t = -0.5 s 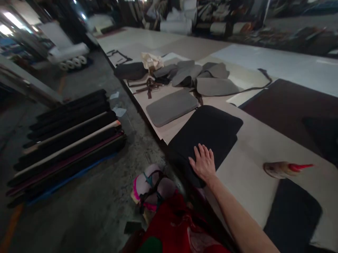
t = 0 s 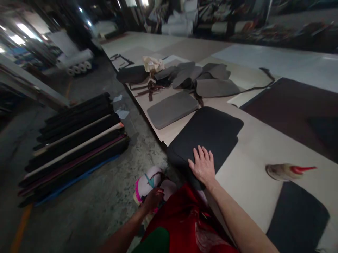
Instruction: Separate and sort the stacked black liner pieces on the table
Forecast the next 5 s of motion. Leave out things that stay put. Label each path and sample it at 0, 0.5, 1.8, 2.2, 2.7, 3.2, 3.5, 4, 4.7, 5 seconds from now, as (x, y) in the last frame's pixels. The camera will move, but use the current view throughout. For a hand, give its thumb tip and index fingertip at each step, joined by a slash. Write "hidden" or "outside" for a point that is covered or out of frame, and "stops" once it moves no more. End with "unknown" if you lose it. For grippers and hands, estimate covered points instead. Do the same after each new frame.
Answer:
stack of wide black liner pieces: (204, 142) (204, 142) (198, 143) (198, 140) (197, 135) (199, 136) (201, 133) (205, 135) stops
left hand: (163, 194)/(164, 193) (165, 153)/(166, 149) unknown
right hand: (190, 159)/(195, 149) (190, 158)/(193, 148) (191, 158)/(192, 148) (179, 160)/(188, 146) (194, 145)/(198, 144) (192, 144)/(197, 143) (206, 143)/(206, 140) (214, 146)/(211, 143) (211, 138)/(208, 140) (215, 137)/(209, 142)

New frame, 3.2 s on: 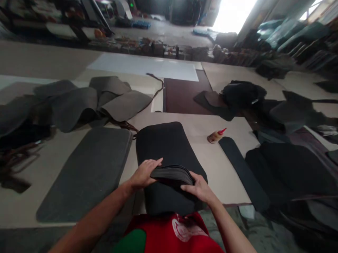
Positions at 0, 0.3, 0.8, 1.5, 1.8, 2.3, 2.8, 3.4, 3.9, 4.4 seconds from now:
left hand: (160, 177)/(163, 160) (166, 170)/(171, 158) (172, 172)/(176, 158) (172, 173)/(177, 157) stops
right hand: (181, 187)/(179, 177) (198, 177)/(186, 169) (202, 171)/(191, 166) (193, 166)/(188, 167) (193, 161)/(190, 168) (193, 159)/(189, 158) (198, 171)/(190, 170) (197, 164)/(193, 166) (197, 169)/(192, 173) (196, 166)/(193, 171)

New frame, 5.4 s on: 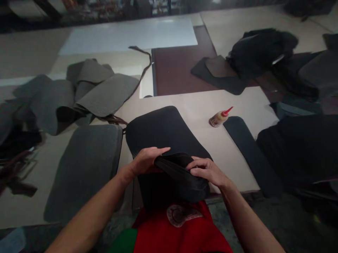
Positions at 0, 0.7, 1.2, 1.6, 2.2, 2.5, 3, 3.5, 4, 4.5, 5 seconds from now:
left hand: (164, 170)/(169, 149) (164, 167)/(167, 147) (150, 167)/(156, 158) (168, 169)/(165, 153) (169, 165)/(171, 147) (167, 163)/(172, 147) (169, 162)/(174, 145) (167, 163)/(173, 147) stops
right hand: (190, 172)/(186, 171) (188, 200)/(179, 165) (189, 177)/(179, 168) (190, 172)/(181, 165) (197, 171)/(187, 163) (198, 176)/(188, 163) (198, 174)/(190, 163) (195, 175)/(189, 167) (194, 175)/(187, 171) (194, 173)/(186, 173) (194, 171)/(196, 179)

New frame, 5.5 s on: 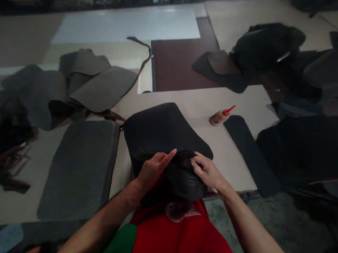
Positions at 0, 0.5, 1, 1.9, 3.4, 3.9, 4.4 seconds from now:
left hand: (164, 165)/(175, 150) (164, 168)/(176, 161) stops
right hand: (193, 164)/(196, 171) (189, 149)/(188, 150) (195, 177)/(189, 172) (192, 168)/(190, 170) unknown

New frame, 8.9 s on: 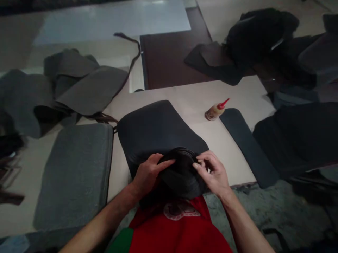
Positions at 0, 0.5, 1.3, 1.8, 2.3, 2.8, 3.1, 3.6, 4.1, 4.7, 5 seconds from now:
left hand: (160, 170)/(174, 160) (160, 169)/(174, 158) (161, 169)/(174, 159) (161, 170)/(173, 158) (160, 169)/(173, 156) (160, 170)/(173, 155) (159, 170)/(172, 153) (160, 171)/(174, 168) (160, 171)/(170, 167) stops
right hand: (193, 164)/(194, 161) (190, 181)/(185, 176) (189, 183)/(181, 179) (187, 169)/(186, 174) (187, 164)/(187, 168) (188, 162)/(192, 168) (186, 157)/(192, 163) (186, 157)/(191, 161) (201, 180)/(198, 173) (193, 179)/(185, 181) (192, 179)/(188, 182)

